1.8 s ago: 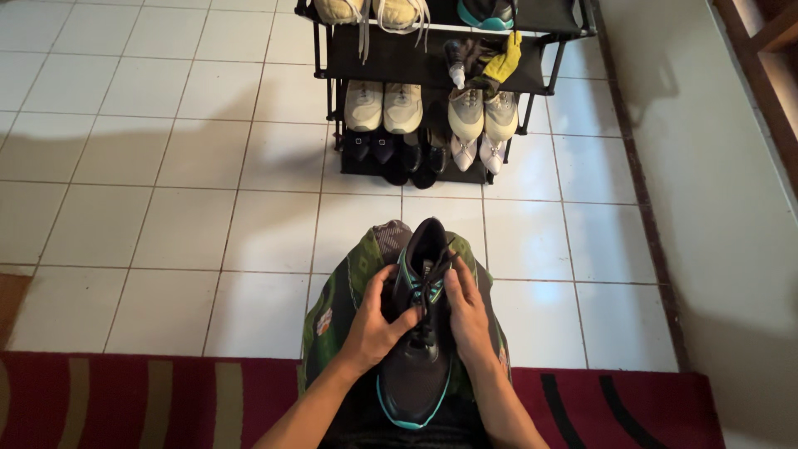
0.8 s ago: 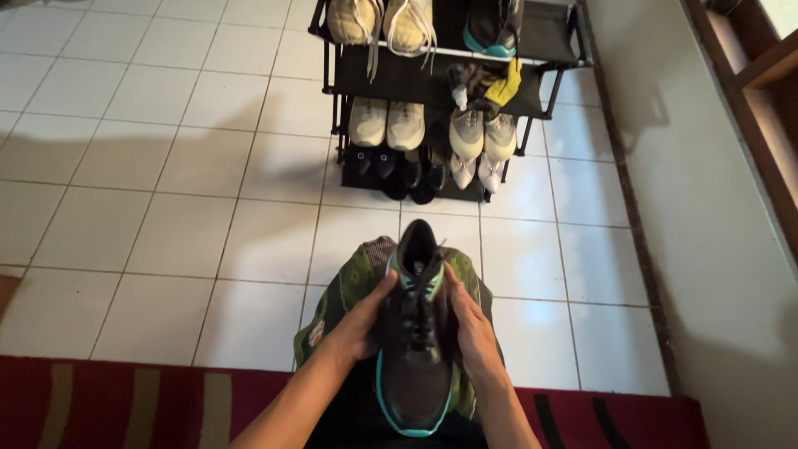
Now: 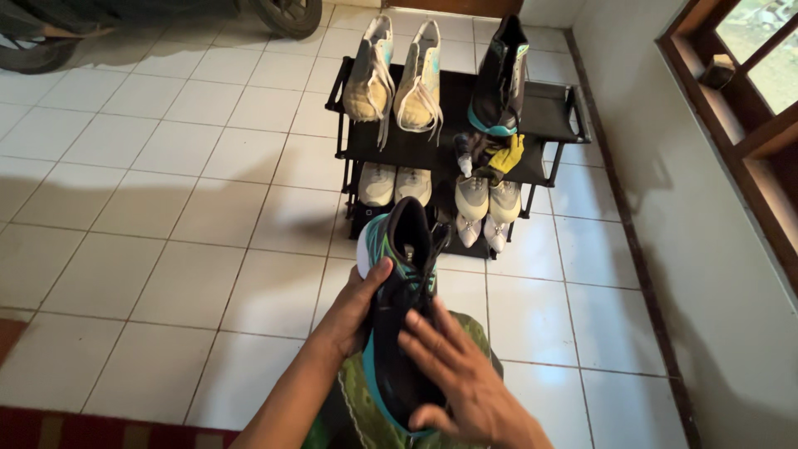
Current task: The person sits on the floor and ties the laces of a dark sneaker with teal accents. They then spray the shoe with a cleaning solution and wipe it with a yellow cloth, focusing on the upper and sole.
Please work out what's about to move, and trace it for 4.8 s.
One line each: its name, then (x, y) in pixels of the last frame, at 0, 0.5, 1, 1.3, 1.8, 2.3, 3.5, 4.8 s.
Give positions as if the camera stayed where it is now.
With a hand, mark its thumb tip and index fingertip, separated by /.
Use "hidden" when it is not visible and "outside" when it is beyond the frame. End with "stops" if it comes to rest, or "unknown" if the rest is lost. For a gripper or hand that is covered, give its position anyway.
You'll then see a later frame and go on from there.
dark teal-accented sneaker with laces: (401, 318) (423, 293) (458, 245) (505, 157) (531, 115) (546, 120) (464, 100) (497, 110)
dark teal-accented sneaker, unlaced: (500, 77) (500, 77) (500, 77) (500, 77) (500, 77) (500, 77) (495, 117) (540, 122)
left hand: (384, 259)/(394, 257) (395, 251)/(394, 240) (438, 195)/(440, 181) (480, 103)/(485, 96) (518, 71)/(497, 77) (552, 82)/(524, 87) (474, 89)/(439, 86) (511, 97)/(477, 97)
right hand: (406, 426)/(406, 334) (500, 343)/(495, 322) (504, 297)/(497, 277) (548, 209)/(536, 196) (552, 133)/(556, 132) (561, 122)/(564, 129) (499, 113)/(513, 105) (552, 119)/(566, 98)

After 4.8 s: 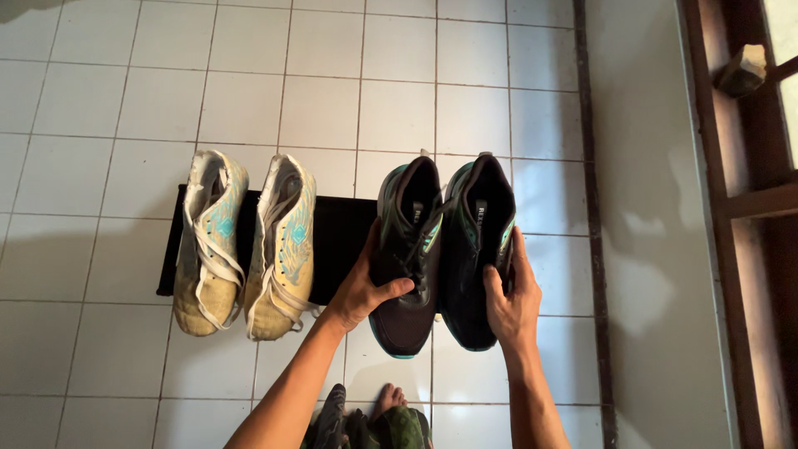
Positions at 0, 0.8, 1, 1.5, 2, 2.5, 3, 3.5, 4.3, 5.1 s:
dark teal-accented sneaker with laces: (407, 256) (411, 252) (415, 248) (406, 256) (395, 252) stops
dark teal-accented sneaker, unlaced: (478, 252) (477, 249) (477, 249) (477, 249) (477, 249) (477, 249) (477, 242) (449, 357) (246, 409) outside
loose black shoelace: hidden (482, 303) (482, 303) (482, 303) (482, 303) (482, 303) (482, 303) hidden hidden outside
left hand: (411, 288)/(381, 217) (405, 300)/(381, 222) (384, 295)/(385, 227) (362, 351)/(351, 306) (389, 327)/(364, 286) (383, 345)/(344, 300) (427, 385)/(404, 325) (398, 433)/(389, 356) (222, 431)/(263, 364) outside/(218, 405)
right hand: (491, 267)/(518, 225) (381, 306)/(401, 248) (386, 346)/(400, 287) (410, 381)/(424, 351) (409, 326)/(411, 306) (477, 325)/(509, 310) (479, 312)/(508, 286) outside/(484, 415) outside/(320, 435) outside

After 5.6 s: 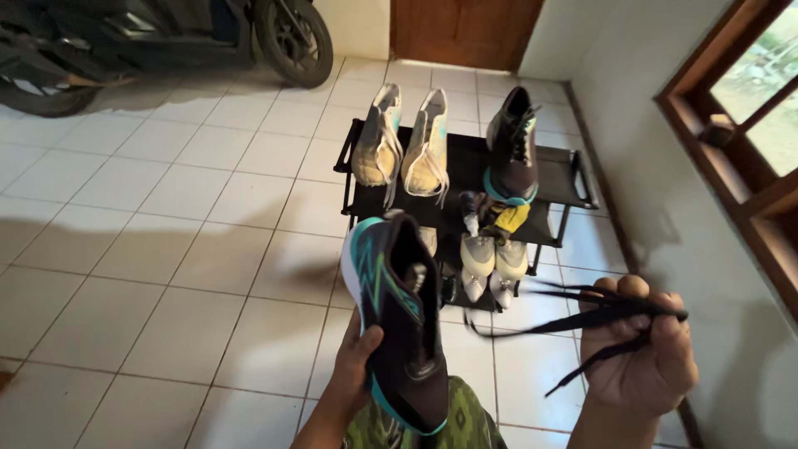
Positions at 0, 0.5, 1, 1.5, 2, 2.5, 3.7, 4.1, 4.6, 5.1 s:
dark teal-accented sneaker, unlaced: (397, 322) (398, 333) (394, 337) (401, 337) (395, 323) (392, 315) (425, 325) (446, 328) (450, 322) (456, 327)
loose black shoelace: (596, 319) (500, 400) (462, 371) (461, 374) (461, 377) (465, 387) (509, 437) (517, 434) (480, 413) (474, 418)
left hand: (378, 326)/(376, 293) (371, 338)/(379, 301) (373, 335)/(382, 299) (382, 336)/(380, 293) (393, 337)/(377, 297) (402, 347)/(370, 303) (332, 335)/(319, 291) (361, 365)/(343, 298) (349, 349)/(344, 309) (368, 357)/(363, 325)
right hand: (667, 327)/(651, 311) (491, 348)/(484, 347) (433, 349)/(438, 339) (450, 346)/(443, 347) (425, 369)/(425, 350) (428, 364)/(445, 364) (525, 374)/(516, 321) (570, 363)/(535, 315) (509, 353)/(494, 346) (511, 347)/(500, 334)

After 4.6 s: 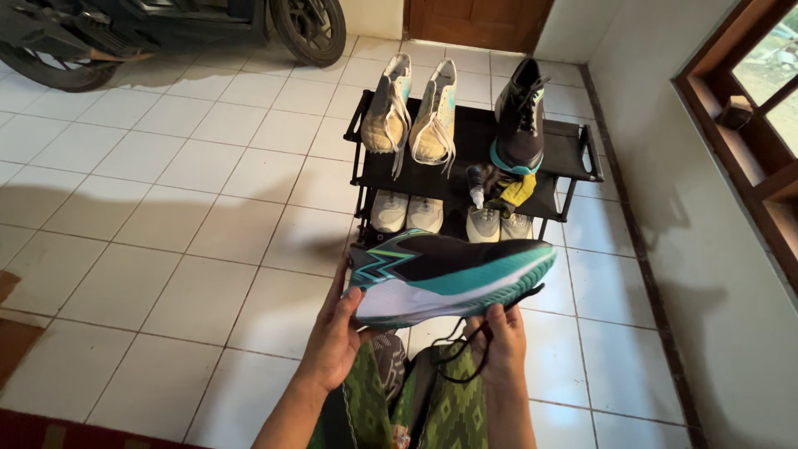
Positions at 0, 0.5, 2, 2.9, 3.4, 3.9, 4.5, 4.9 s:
dark teal-accented sneaker, unlaced: (446, 277) (452, 280) (390, 277) (399, 296) (394, 292) (377, 275) (368, 271) (359, 283)
loose black shoelace: (469, 348) (462, 345) (466, 369) (477, 334) (510, 313) (469, 395) (466, 383) (463, 370)
left hand: (354, 289)/(351, 260) (371, 298)/(367, 276) (382, 301)/(395, 280) (373, 344)/(390, 312) (373, 348)/(388, 307) (384, 345)/(374, 305) (398, 339)/(375, 305) (404, 335)/(364, 300)
right hand: (499, 305)/(486, 301) (500, 293)/(491, 285) (447, 338)/(459, 317) (449, 327)/(452, 298) (467, 317)/(475, 300) (447, 337)/(444, 316) (453, 315)/(453, 296) (449, 294)/(449, 281)

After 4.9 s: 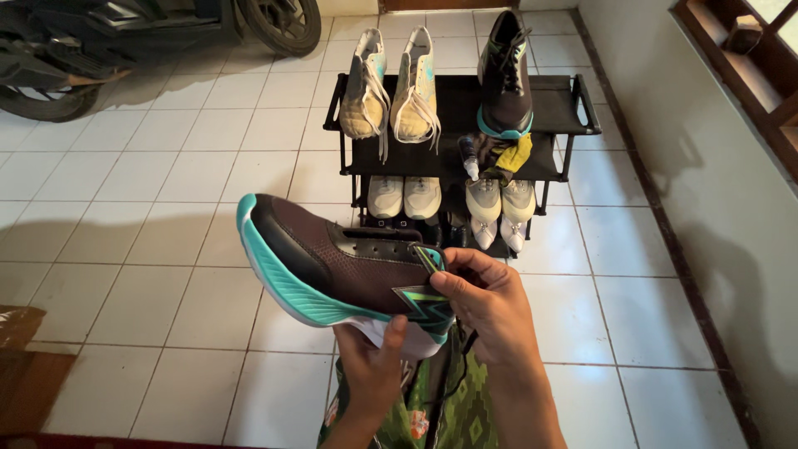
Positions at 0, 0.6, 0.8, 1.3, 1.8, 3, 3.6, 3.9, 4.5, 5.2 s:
dark teal-accented sneaker, unlaced: (347, 274) (346, 281) (345, 284) (345, 285) (352, 289) (366, 291) (368, 279) (391, 307) (394, 348) (406, 375)
loose black shoelace: (461, 349) (471, 337) (474, 339) (475, 343) (475, 345) (476, 299) (504, 347) (482, 351) (493, 357) (496, 357)
left hand: (400, 320)/(357, 290) (409, 331)/(393, 308) (408, 332)/(396, 309) (407, 334)/(392, 308) (412, 336)/(395, 305) (411, 343)/(410, 332) (361, 316)/(362, 289) (354, 314)/(397, 314) (368, 362)/(418, 353) (341, 391)/(393, 340)
right hand: (439, 274)/(438, 260) (446, 279)/(443, 271) (446, 282)/(443, 272) (448, 288)/(439, 272) (446, 286)/(441, 276) (414, 340)/(398, 286) (521, 299)/(513, 290) (465, 310)/(460, 285) (503, 286)/(473, 280) (492, 292)/(468, 286)

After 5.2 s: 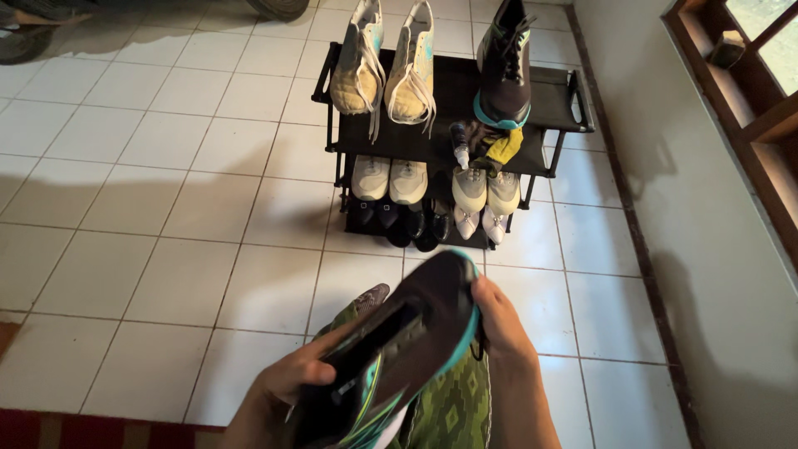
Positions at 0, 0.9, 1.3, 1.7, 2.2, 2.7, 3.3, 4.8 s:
dark teal-accented sneaker, unlaced: (389, 355) (381, 284) (389, 289) (409, 307) (391, 270) (426, 282) (451, 279) (421, 246)
loose black shoelace: (478, 343) (447, 295) (458, 280) (458, 261) (421, 283) (378, 308) (399, 246) (385, 235)
left hand: (324, 368)/(378, 320) (376, 305)/(388, 297) (385, 311)/(403, 311) (384, 328)/(402, 337) (373, 309)/(364, 303) (395, 304)/(377, 279) (405, 244)/(402, 233) (393, 259)/(387, 232)
right hand: (480, 279)/(455, 271) (464, 218)/(450, 237) (494, 228)/(479, 238) (482, 232)/(472, 238) (442, 287)/(444, 262) (439, 311)/(462, 270) (465, 305)/(487, 274) (460, 220)/(462, 214)

